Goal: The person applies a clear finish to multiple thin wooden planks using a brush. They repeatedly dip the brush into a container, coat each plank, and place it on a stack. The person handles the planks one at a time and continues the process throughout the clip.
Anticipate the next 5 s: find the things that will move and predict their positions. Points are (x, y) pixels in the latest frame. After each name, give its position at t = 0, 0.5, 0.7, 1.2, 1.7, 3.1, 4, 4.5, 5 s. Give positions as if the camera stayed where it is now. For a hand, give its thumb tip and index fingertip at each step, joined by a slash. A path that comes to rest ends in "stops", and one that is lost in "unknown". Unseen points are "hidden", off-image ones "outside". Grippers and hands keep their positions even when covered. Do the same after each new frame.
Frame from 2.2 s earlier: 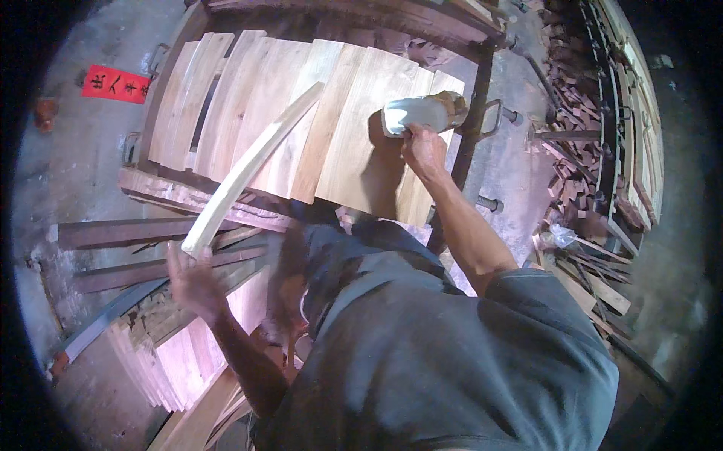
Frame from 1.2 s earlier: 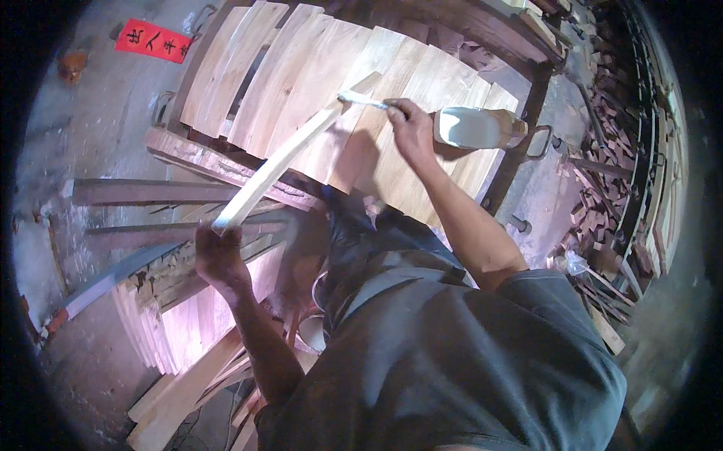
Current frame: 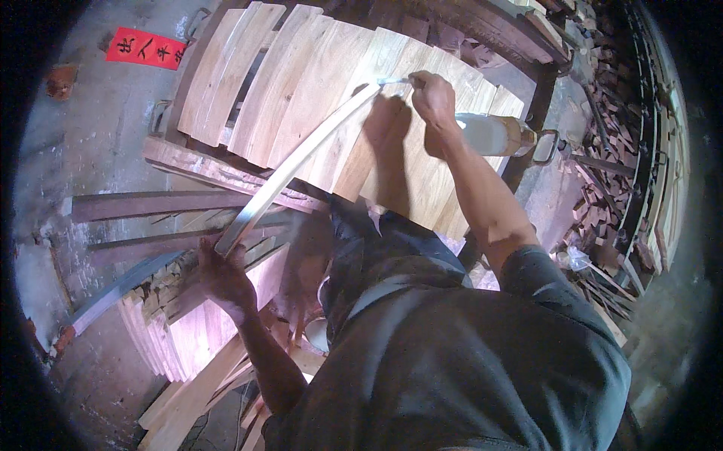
paint brush: (394, 81) (339, 116) (369, 102) (345, 120) (380, 101) (259, 255) (311, 171) (397, 78) (456, 114)
thin curved wooden plank: (294, 161) (292, 163) (293, 159) (292, 160) (294, 162) (293, 183) (295, 184) (294, 164) (284, 160)
left hand: (233, 245)/(207, 238) (236, 242)/(204, 237) (236, 238)/(203, 236) (233, 243)/(224, 234) (237, 244)/(215, 239) (256, 252)/(225, 244) (259, 256)/(226, 249) (240, 249)/(203, 244) (220, 239)/(211, 227)
right hand: (417, 85)/(410, 78) (370, 126)/(365, 112) (388, 122)/(387, 112) (372, 127)/(366, 137) (409, 103)/(408, 99) (307, 250)/(293, 237) (351, 169)/(342, 158) (419, 83)/(415, 77) (475, 124)/(471, 112)

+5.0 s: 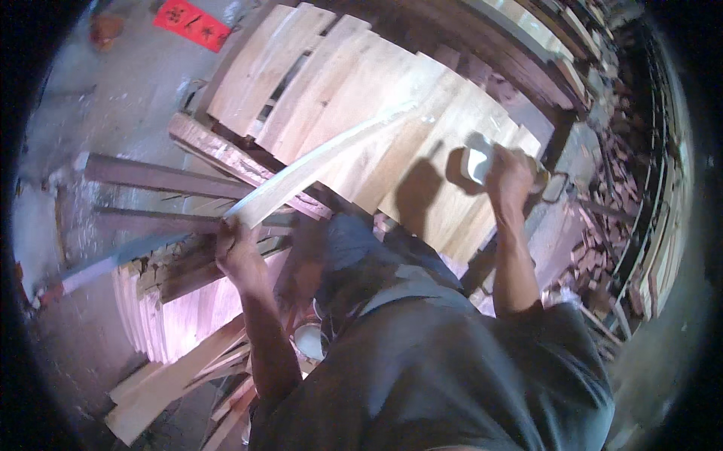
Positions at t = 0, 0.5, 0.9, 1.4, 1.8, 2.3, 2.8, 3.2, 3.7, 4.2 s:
paint brush: (481, 147) (474, 160) stops
thin curved wooden plank: (316, 161) (298, 94) (290, 83) (291, 80) (294, 82) (298, 81) stops
left hand: (239, 225)/(231, 212) (245, 170)/(251, 165) (247, 154)/(253, 151) (258, 146)/(259, 149) (260, 144)/(263, 149) (262, 143)/(264, 149) (259, 135)/(243, 139) (262, 133)/(246, 136) (252, 129)/(228, 133) (252, 125)/(227, 131)
right hand: (497, 159)/(496, 148) (469, 129)/(468, 105) (356, 19)/(362, 17) (349, 18)/(354, 15) (353, 19)/(358, 17) (354, 24)/(361, 20) (358, 17)/(362, 14) (363, 14)/(366, 11) stops

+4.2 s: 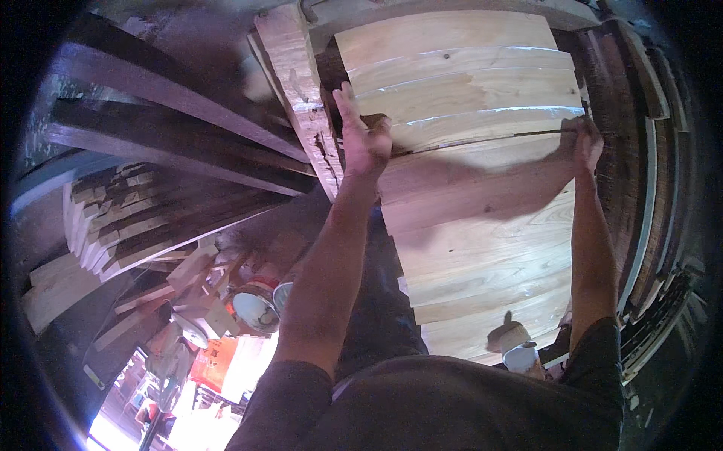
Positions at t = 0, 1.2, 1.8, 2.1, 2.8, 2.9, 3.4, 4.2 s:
paint brush: (519, 347) (519, 347) (525, 337) (519, 355) (511, 349) (507, 350) (505, 345) (463, 409)
thin curved wooden plank: (486, 150) (497, 291) (503, 337) (479, 372) (462, 382) (461, 383) (451, 388) (444, 391)
left hand: (383, 120)/(341, 89) (369, 308)/(371, 302) (402, 356)/(417, 351) (379, 386)/(382, 372) (356, 387)/(342, 373) (357, 388)/(344, 373) (360, 390)/(358, 382) (374, 397)/(373, 391)
right hand: (582, 122)/(581, 117) (577, 278)/(586, 263) (527, 334)/(537, 322) (522, 354)/(526, 350) (508, 351)/(506, 344) (504, 353)/(504, 347) (494, 354)/(494, 349) (489, 404)/(491, 394)

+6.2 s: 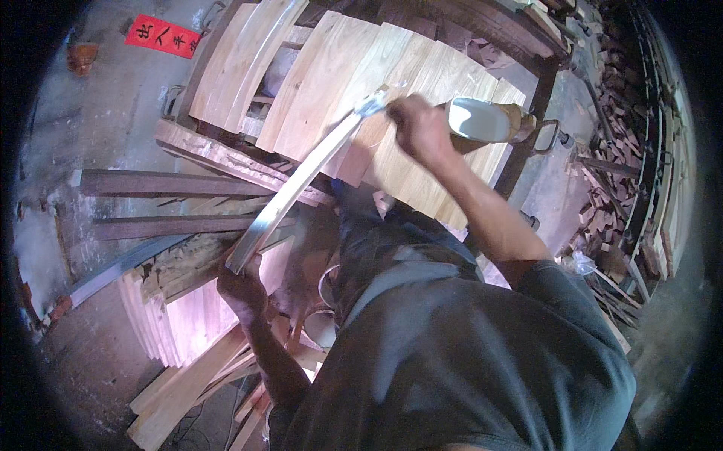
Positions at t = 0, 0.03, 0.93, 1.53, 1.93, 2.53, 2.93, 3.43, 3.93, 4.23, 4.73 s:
paint brush: (376, 107) (369, 116) (400, 128) (400, 130) (393, 94) (393, 88) (373, 119) (357, 151) (358, 168) (386, 148) (309, 267)
thin curved wooden plank: (305, 175) (305, 174) (303, 170) (300, 174) (302, 175) (306, 176) (308, 177) (318, 185) (315, 210) (314, 213) (300, 210)
left hand: (256, 253)/(240, 248) (256, 253)/(240, 249) (255, 254)/(238, 250) (256, 257)/(240, 253) (254, 256)/(239, 253) (258, 261)/(246, 256) (261, 259)/(249, 257) (270, 268)/(257, 253) (269, 275)/(266, 253) (270, 271)/(259, 240) (284, 266)/(240, 228)
right hand: (402, 115)/(397, 109) (395, 126)/(388, 121) (417, 144)/(414, 144) (419, 141)/(411, 145) (415, 96)/(415, 93) (415, 88)/(411, 84) (397, 131)/(389, 124) (394, 150)/(385, 142) (406, 153)/(396, 149) (412, 126)/(409, 126) (331, 226)/(323, 222)

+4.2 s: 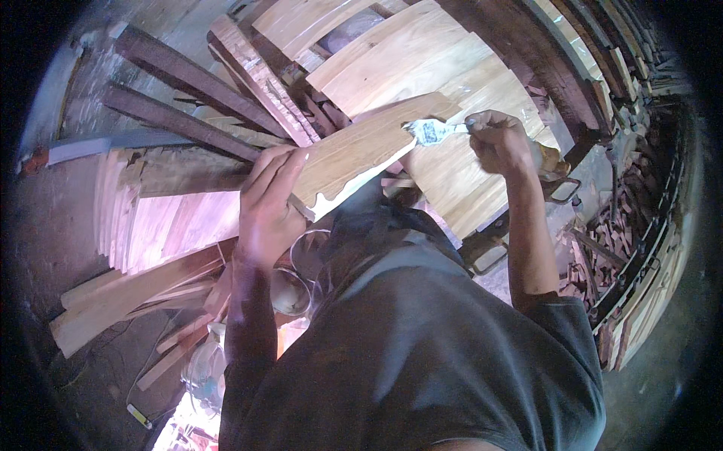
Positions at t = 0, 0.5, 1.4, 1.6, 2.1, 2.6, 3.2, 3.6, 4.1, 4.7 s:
paint brush: (441, 131) (343, 197) (496, 141) stops
thin curved wooden plank: (364, 151) (359, 140) (345, 99) (353, 75) (349, 25) (356, 33) stops
thin curved wooden plank: (368, 42) (368, 42) (368, 42) (368, 42) (368, 42) (368, 42) (368, 42) (368, 42) (377, 45) (372, 63)
left hand: (292, 189)/(303, 149) (314, 187)/(298, 123) (268, 143)/(259, 127) (262, 127)/(260, 116) (295, 74)/(300, 73) (311, 85)/(309, 89) (319, 72)/(315, 69) (317, 72)/(313, 68) (322, 92)/(328, 97) (309, 109)/(314, 104)
right hand: (472, 123)/(469, 122) (390, 164)/(382, 159) (497, 132)/(502, 111) (471, 72)/(477, 69) outside (432, 4)/(437, 3) (447, 10)/(449, 1) (450, 9)/(450, 3) (454, 17)/(462, 14) (483, 49)/(489, 40)

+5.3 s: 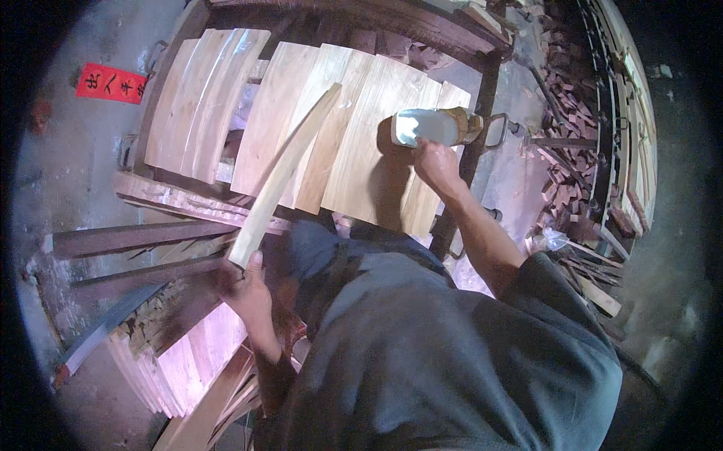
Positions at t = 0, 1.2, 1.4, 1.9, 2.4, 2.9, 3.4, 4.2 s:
paint brush: (416, 138) (296, 222) (297, 202) (314, 158) (268, 264) (305, 182) (337, 115) (338, 114)
thin curved wooden plank: (280, 171) (278, 194) (276, 198) (279, 193) (271, 198) (262, 215) (261, 210) (264, 200)
left hand: (255, 254)/(235, 246) (261, 256)/(244, 240) (261, 256)/(244, 241) (260, 255)/(243, 236) (248, 260)/(236, 244) (238, 286)/(223, 275) (234, 283)/(218, 274) (231, 282)/(206, 277)
right hand: (416, 155)/(422, 144) (339, 195)/(329, 192) (334, 184)/(320, 183) (349, 149)/(344, 151) (306, 233)/(296, 236) (332, 181)/(328, 181) (358, 110)/(360, 108) (354, 119)/(357, 118)

